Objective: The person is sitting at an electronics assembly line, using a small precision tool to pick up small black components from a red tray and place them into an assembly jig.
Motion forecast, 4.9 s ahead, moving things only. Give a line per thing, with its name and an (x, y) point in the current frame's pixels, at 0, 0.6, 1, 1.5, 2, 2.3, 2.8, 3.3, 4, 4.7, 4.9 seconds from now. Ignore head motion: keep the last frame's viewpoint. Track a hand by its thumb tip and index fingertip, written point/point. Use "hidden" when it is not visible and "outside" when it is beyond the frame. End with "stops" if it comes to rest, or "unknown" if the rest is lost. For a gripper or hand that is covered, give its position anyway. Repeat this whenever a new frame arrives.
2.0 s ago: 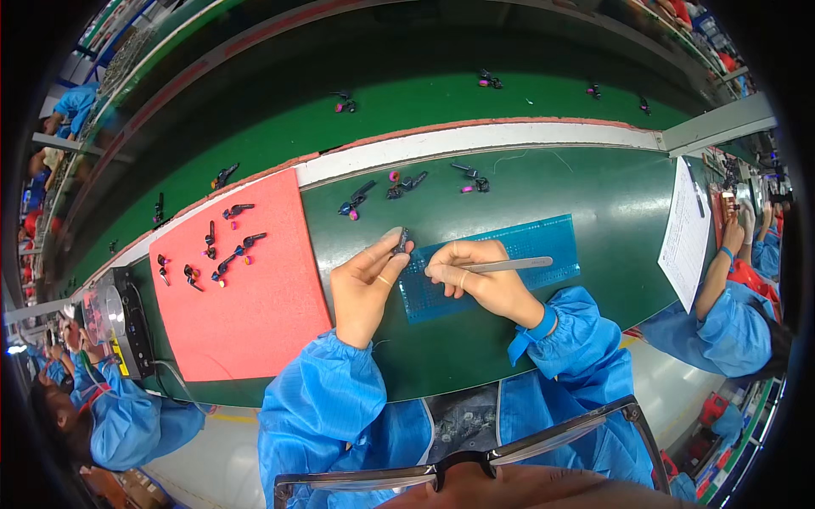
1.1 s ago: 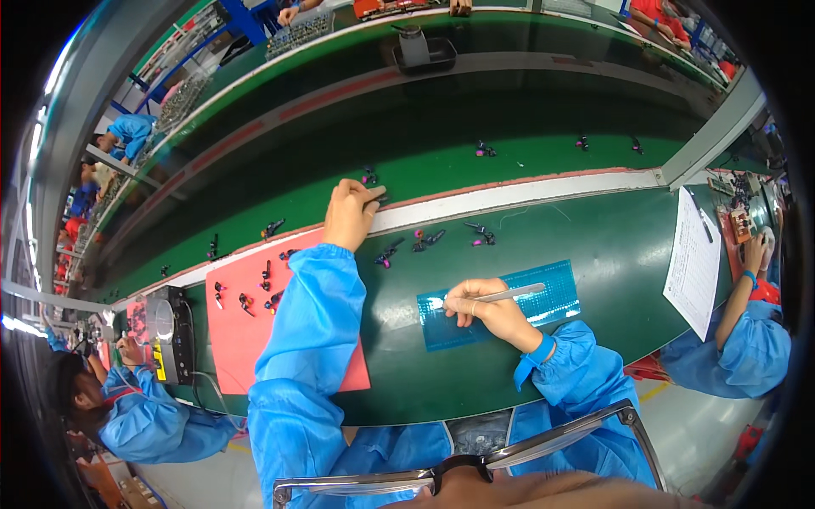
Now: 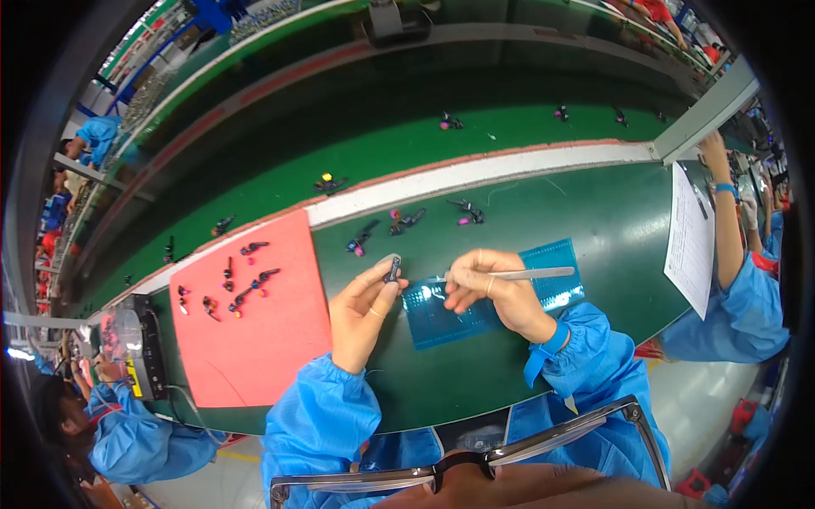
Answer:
metal tweezers: (509, 275) (516, 289) (516, 289) (518, 291) (507, 289) (500, 292) (504, 288) (501, 295) (501, 293) (504, 281) (500, 281)
black earbud with pink tip: (393, 268) (423, 287) (423, 288) (424, 289) (406, 276) (406, 276) (402, 274) (412, 282) (405, 278) (398, 275) (398, 274)
left hand: (395, 286)/(391, 258) (421, 308)/(420, 277) (423, 310)/(421, 278) (423, 312)/(421, 279) (408, 295)/(405, 269) (408, 295)/(406, 268) (407, 294)/(404, 268) (417, 303)/(412, 272) unknown
right hand: (461, 270)/(451, 278) (467, 286)/(455, 286) (464, 286)/(455, 285) (463, 286)/(452, 285) (450, 292)/(445, 297) (444, 296)/(442, 300) (448, 296)/(443, 301) (456, 295)/(445, 298) (455, 293)/(444, 296) (449, 282)/(446, 289) (447, 282)/(445, 287)

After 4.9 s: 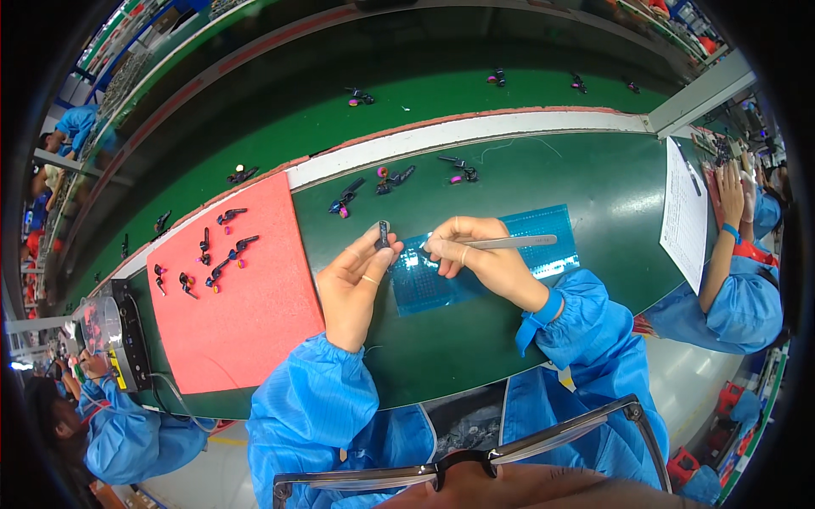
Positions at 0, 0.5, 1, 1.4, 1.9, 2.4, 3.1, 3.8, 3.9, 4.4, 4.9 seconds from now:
metal tweezers: (494, 243) (492, 242) (481, 229) (473, 222) (498, 209) (515, 235) (517, 244) (517, 246) (517, 246) (496, 240) (486, 242)
black earbud with pink tip: (383, 235) (380, 236) (341, 130) (321, 136) (287, 148) stops
black earbud with pink tip: (360, 97) (360, 97) (360, 97) (369, 125) (381, 165) (404, 238) (414, 248) (413, 248) (413, 248) (388, 230) (387, 231)
left hand: (387, 253)/(383, 228) (386, 255)/(379, 227) (335, 138)/(339, 125) (345, 98)/(340, 91) (379, 196)/(381, 173) (402, 261)/(397, 225) (413, 272)/(409, 234) unknown
right hand: (437, 244)/(434, 250) (435, 245)/(432, 252) (428, 237)/(423, 244) (421, 237)/(419, 243) (447, 212)/(438, 220) (470, 220)/(453, 228) (463, 238)/(450, 241) (460, 240)/(447, 239) (460, 240)/(447, 239) (438, 245)/(435, 253) (428, 247)/(427, 254)

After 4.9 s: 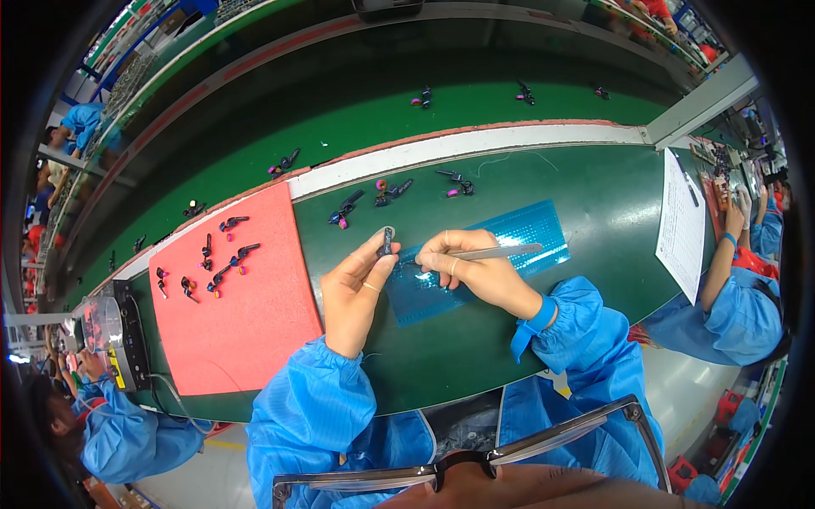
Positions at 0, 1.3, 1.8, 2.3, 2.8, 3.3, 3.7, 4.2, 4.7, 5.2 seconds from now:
black earbud with pink tip: (386, 242) (398, 249) (398, 250) (398, 250) (399, 250) (380, 240) (382, 239) (368, 195) (350, 185) (329, 172)
black earbud with pink tip: (423, 98) (423, 98) (423, 98) (423, 98) (423, 98) (423, 98) (423, 98) (423, 98) (350, 113) (374, 134)
left hand: (391, 262)/(385, 233) (403, 272)/(396, 239) (402, 272)/(397, 240) (403, 271)/(397, 240) (403, 272)/(397, 239) (387, 258)/(383, 230) (386, 257)/(382, 230) (357, 208)/(354, 187) (338, 128)/(341, 103) (353, 144)/(345, 125)

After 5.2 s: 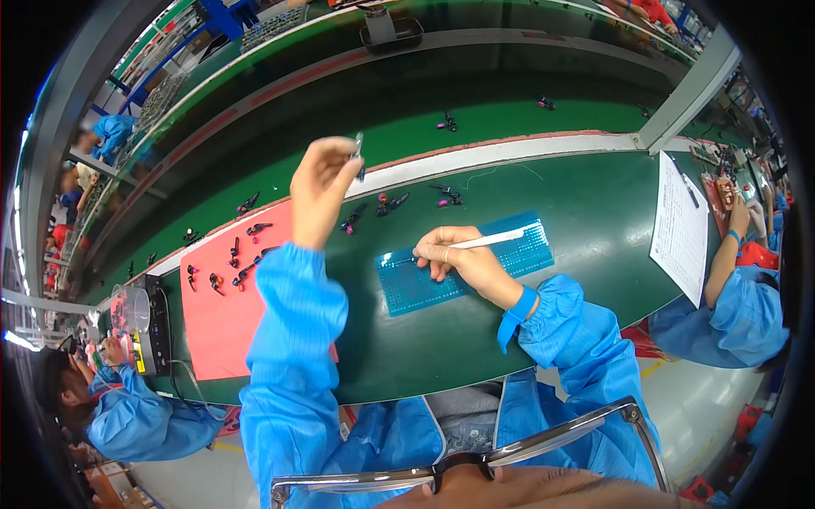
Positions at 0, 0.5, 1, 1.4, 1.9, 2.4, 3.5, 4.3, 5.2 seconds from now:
metal tweezers: (471, 243) (471, 247) (475, 251) (473, 256) (474, 258) (475, 267) (452, 269) (458, 259) (457, 262)
black earbud with pink tip: (289, 200) (245, 198) stops
black earbud with pink tip: (359, 155) (363, 244) (360, 242) (375, 251) (384, 256) (384, 257) (363, 247) (368, 249) (369, 250)
left hand: (354, 165)/(347, 149) (375, 266)/(369, 236) (371, 267)/(374, 242) (389, 278)/(387, 247) (397, 284)/(395, 253) (396, 284)/(395, 254) (378, 268)/(373, 240) (381, 271)/(378, 243) unknown
right hand: (422, 250)/(419, 256) (422, 250)/(418, 256) (434, 242)/(426, 246) (434, 248)/(426, 257) (432, 253)/(423, 255) (427, 259)/(420, 258) (401, 277)/(405, 278) (416, 257)/(409, 261) (415, 264)/(405, 264)

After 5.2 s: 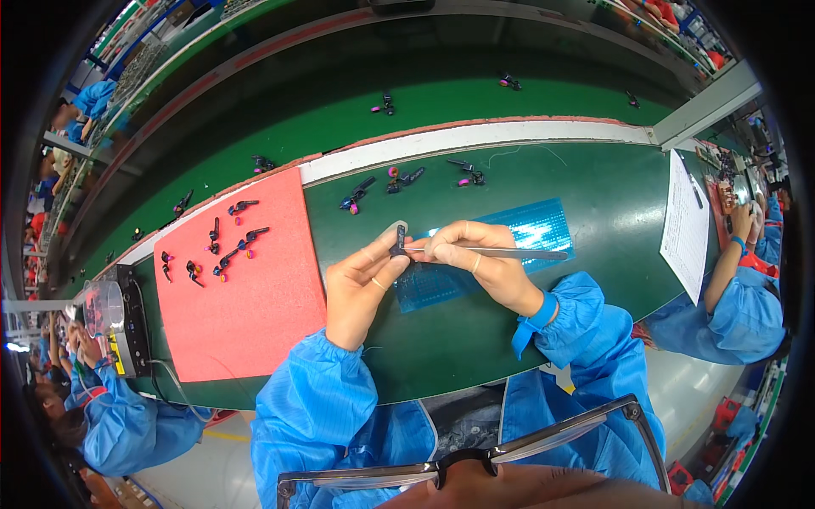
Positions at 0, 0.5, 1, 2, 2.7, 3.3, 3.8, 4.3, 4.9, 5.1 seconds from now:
metal tweezers: (489, 252) (494, 248) (478, 255) (483, 247) (486, 254) (499, 245) (510, 242) (509, 243) (509, 245) (496, 253)
black earbud with pink tip: (391, 234) (390, 234) (353, 188) (308, 133) (299, 128) (282, 118) stops
black earbud with pink tip: (383, 104) (383, 104) (383, 104) (383, 104) (381, 150) (380, 193) (420, 225) (419, 225) (418, 226) (401, 219)
right hand: (441, 251)/(427, 250) (439, 246)/(431, 251) (420, 264)/(422, 267) (433, 253)/(428, 261) (437, 257)/(433, 266) (455, 240)/(444, 249) (466, 234)/(454, 237) (464, 233)/(451, 237) (461, 235)/(450, 237) (445, 252)/(439, 259)

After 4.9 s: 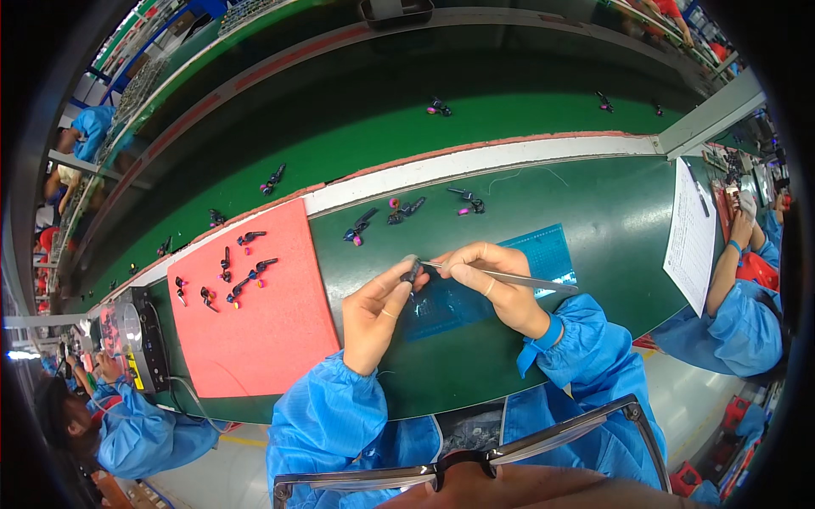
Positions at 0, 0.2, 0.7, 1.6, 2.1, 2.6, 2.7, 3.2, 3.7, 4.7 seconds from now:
metal tweezers: (506, 277) (493, 285) (482, 290) (488, 280) (490, 280) (491, 281) (494, 279) (486, 287) (494, 279) (494, 283)
black earbud with pink tip: (414, 271) (400, 263) (400, 264) (405, 266) (408, 268) (407, 268) (401, 265) (399, 265) (402, 250) (333, 170)
right hand: (458, 269)/(448, 270) (444, 285)/(439, 290) (428, 297)/(430, 301) (443, 275)/(432, 277) (443, 273)/(432, 275) (442, 274)/(431, 277) (446, 271)/(435, 274) (433, 295)/(431, 298) (438, 289)/(436, 297) (447, 290)/(442, 296)

